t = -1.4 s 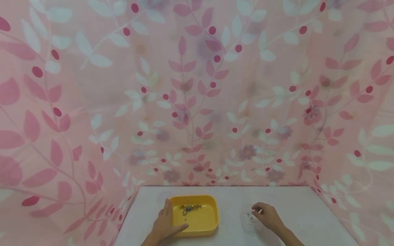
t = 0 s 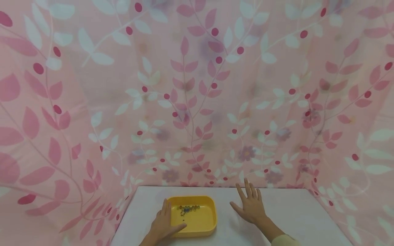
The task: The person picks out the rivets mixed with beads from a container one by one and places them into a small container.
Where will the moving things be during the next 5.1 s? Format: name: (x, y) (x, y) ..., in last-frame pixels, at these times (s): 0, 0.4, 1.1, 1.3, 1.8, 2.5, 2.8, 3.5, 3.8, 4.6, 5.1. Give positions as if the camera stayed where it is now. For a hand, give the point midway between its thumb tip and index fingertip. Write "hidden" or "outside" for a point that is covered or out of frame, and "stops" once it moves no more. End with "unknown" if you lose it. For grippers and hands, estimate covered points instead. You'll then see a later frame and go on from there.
right hand: (233, 195) (228, 196) (222, 197) (219, 199) (217, 199) (209, 200) (205, 200) (195, 202) (191, 203) (183, 211) (181, 219)

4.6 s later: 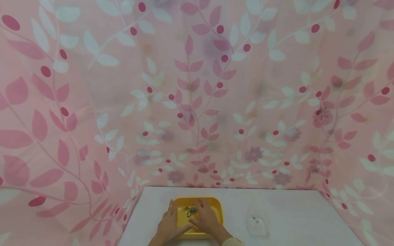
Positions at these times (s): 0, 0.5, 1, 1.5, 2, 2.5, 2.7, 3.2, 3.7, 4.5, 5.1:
small metal rivet: hidden hidden hidden hidden hidden hidden hidden hidden (190, 219) (191, 213) (205, 202)
right hand: (190, 212) (188, 221) (187, 223) (188, 221) (187, 222) (189, 225) (189, 226) (191, 224) (189, 223) (190, 214) (203, 203)

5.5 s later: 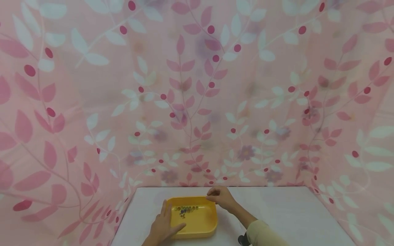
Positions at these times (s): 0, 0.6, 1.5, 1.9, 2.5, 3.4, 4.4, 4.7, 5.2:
small metal rivet: (207, 197) (225, 198) (245, 201) (249, 202) (252, 206) (253, 212) (247, 221) stops
right hand: (205, 198) (224, 198) (244, 201) (247, 203) (252, 207) (253, 213) stops

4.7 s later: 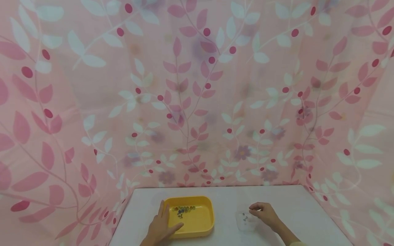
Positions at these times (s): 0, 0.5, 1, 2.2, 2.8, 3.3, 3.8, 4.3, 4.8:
right hand: (249, 212) (249, 211) (245, 195) (225, 193) (220, 195) (217, 197) (214, 198) (209, 200) (204, 202)

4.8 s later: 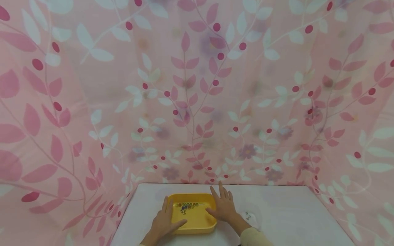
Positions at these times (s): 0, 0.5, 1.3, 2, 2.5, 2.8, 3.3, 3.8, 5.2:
right hand: (208, 199) (203, 199) (195, 201) (190, 206) (188, 206) (188, 206) (185, 207) (185, 210) (184, 218)

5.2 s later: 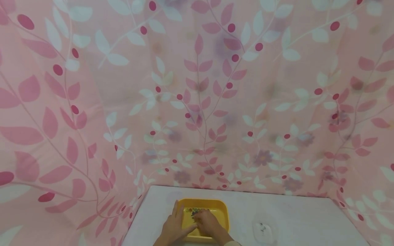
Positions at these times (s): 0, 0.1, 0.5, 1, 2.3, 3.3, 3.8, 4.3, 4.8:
small metal rivet: hidden hidden hidden hidden (196, 222) (197, 219) (205, 213) (214, 211) (218, 208)
right hand: (194, 224) (193, 223) (192, 225) (195, 226) (195, 226) (196, 221) (204, 216) (212, 213) (217, 210)

